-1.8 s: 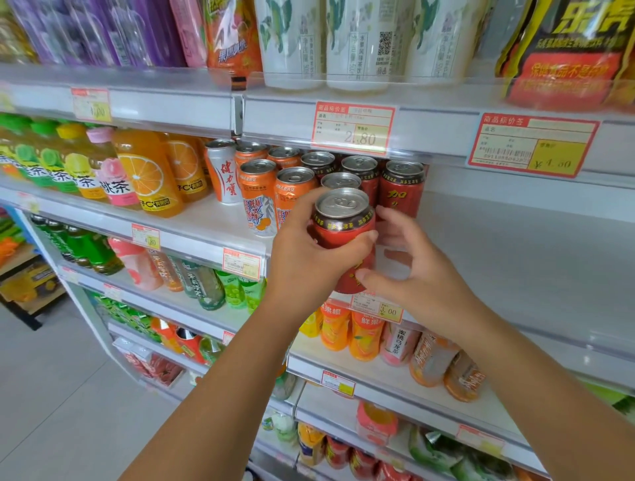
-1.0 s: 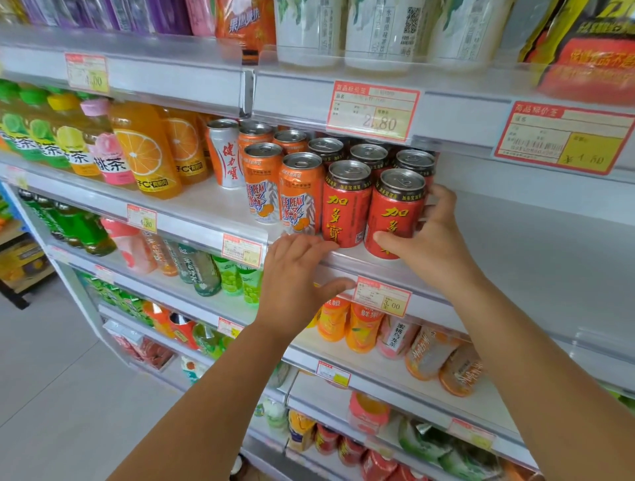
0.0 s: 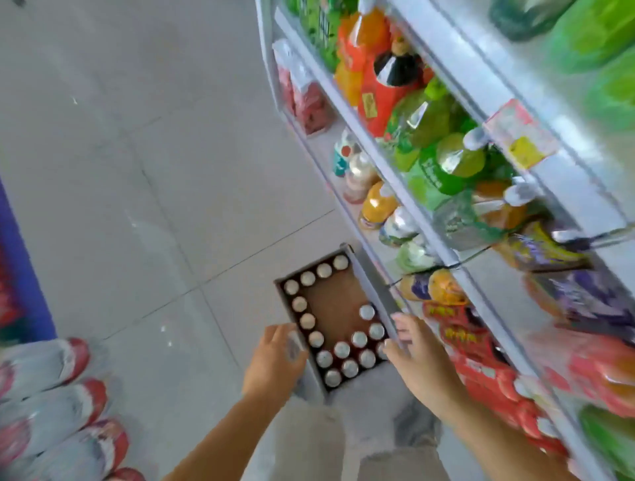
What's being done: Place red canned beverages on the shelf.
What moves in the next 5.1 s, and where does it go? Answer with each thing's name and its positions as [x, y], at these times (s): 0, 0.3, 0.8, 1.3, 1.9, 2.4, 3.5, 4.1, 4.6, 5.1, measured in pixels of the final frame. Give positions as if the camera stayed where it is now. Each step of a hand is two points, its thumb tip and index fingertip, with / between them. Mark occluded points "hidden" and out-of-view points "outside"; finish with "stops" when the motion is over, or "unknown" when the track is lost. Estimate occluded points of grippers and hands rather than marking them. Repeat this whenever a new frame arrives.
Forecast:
red can with black rim: [340, 263] [340, 263] [338, 264] [343, 276] [565, 374] hidden hidden hidden hidden hidden
red can with black rim: [323, 271] [323, 271] [324, 272] [322, 288] [387, 312] hidden hidden hidden hidden hidden
left hand: [303, 347]/[296, 323] [312, 313]/[306, 296] [329, 284]/[319, 263] [328, 300]/[319, 280] [405, 359]/[391, 292] unknown
right hand: [385, 340]/[386, 316] [342, 302]/[344, 285] [340, 276]/[341, 253] [338, 284]/[348, 267] [493, 374]/[587, 312] unknown

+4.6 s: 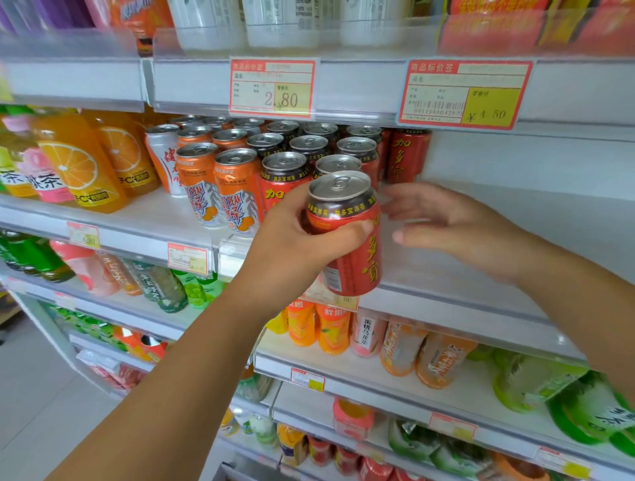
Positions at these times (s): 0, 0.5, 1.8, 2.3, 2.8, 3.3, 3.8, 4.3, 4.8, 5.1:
red can with black rim: [344, 233] [426, 201] [396, 164] stops
red can with black rim: outside outside outside outside outside outside outside [137, 432] [188, 318] [262, 266]
red can with black rim: outside outside outside outside outside outside outside [181, 441] [295, 287] [420, 220]
left hand: [363, 227]/[358, 187] [385, 260]/[370, 223] [319, 277]/[312, 256] outside outside outside outside [156, 441]/[142, 410] [211, 311]/[209, 264] [288, 245]/[276, 217]
right hand: [387, 239]/[379, 191] [399, 228]/[434, 180] [393, 193]/[407, 171] outside/[218, 476] outside outside outside [177, 468]/[197, 411] [299, 295]/[324, 238] [404, 210]/[438, 171]

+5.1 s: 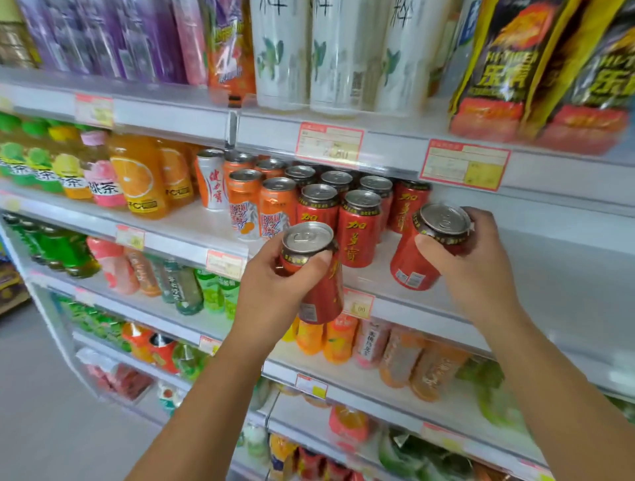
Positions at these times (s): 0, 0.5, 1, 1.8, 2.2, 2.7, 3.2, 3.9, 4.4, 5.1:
red can with black rim: [312, 272] [323, 264] [332, 257] [355, 252] [411, 243] [403, 241] [403, 232] stops
red can with black rim: [429, 247] [421, 238] [415, 229] [416, 200] stops
left hand: [330, 257]/[323, 236] [336, 247]/[331, 225] [344, 240]/[343, 220] [365, 231]/[369, 216] [377, 266]/[360, 238] [360, 295]/[347, 271] [337, 293]/[332, 265] outside outside outside
right hand: [416, 239]/[443, 212] [406, 253]/[432, 210] [404, 247]/[431, 212] [368, 277]/[377, 234] [387, 259]/[428, 229] [374, 257]/[417, 222] [396, 248]/[438, 218] outside outside outside

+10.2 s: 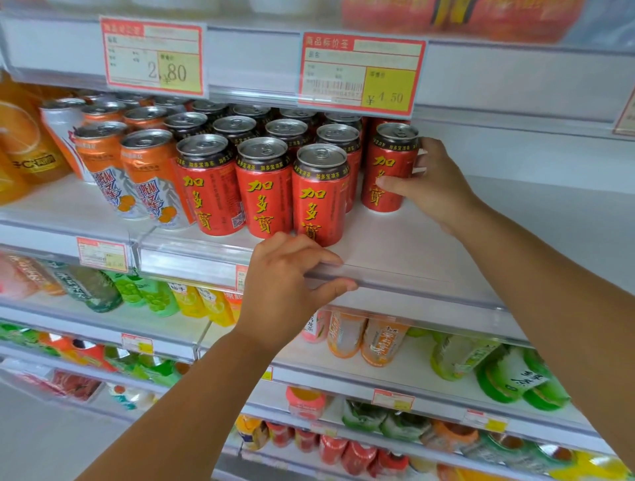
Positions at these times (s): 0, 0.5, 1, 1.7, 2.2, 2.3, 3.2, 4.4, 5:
red can with black rim: [389, 167] [383, 156] [383, 155] hidden hidden hidden hidden hidden [402, 151]
red can with black rim: hidden hidden hidden hidden outside outside outside outside [385, 250]
all-red can with yellow lettering: hidden hidden hidden outside outside outside outside [142, 444] [489, 212]
left hand: [357, 278]/[341, 261] [357, 279]/[341, 261] [358, 282]/[340, 261] [140, 438]/[141, 423] outside outside outside outside/[51, 432] [387, 243]/[345, 174]
right hand: [377, 182]/[406, 145] [377, 168]/[397, 144] [377, 170]/[400, 142] [220, 394]/[203, 385] outside outside outside outside/[144, 410] [456, 232]/[502, 165]

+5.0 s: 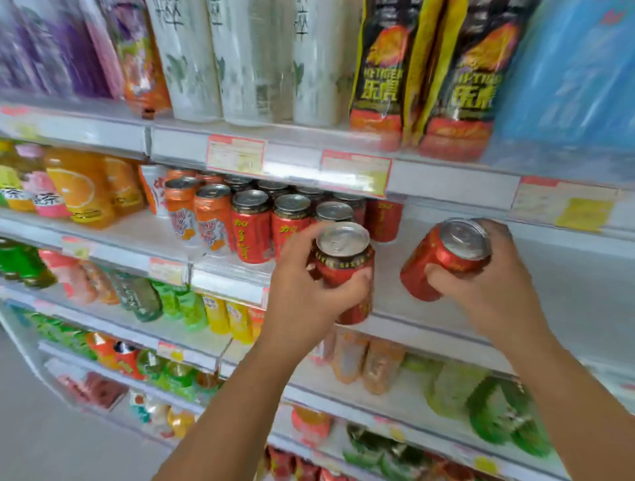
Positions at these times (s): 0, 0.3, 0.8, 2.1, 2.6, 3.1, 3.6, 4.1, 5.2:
red can with black rim: [344, 272] [393, 255] [401, 252] [380, 222] [380, 222] [380, 222] [380, 222] [380, 222] hidden
all-red can with yellow lettering: [444, 260] [470, 259] [476, 254] [476, 254] [465, 254] [399, 256] [376, 247] [360, 254] hidden
left hand: [367, 275]/[344, 228] [411, 254]/[386, 217] [411, 255]/[377, 216] [358, 310]/[347, 289] [358, 309]/[347, 290] [358, 310]/[347, 290] [359, 310]/[348, 290] [317, 312]/[311, 292] outside
right hand: [420, 272]/[455, 228] [456, 258]/[481, 230] [482, 271]/[510, 250] [377, 248]/[402, 226] [441, 257]/[493, 235] [381, 270]/[410, 234] [357, 261]/[390, 234] [362, 304]/[379, 288] outside

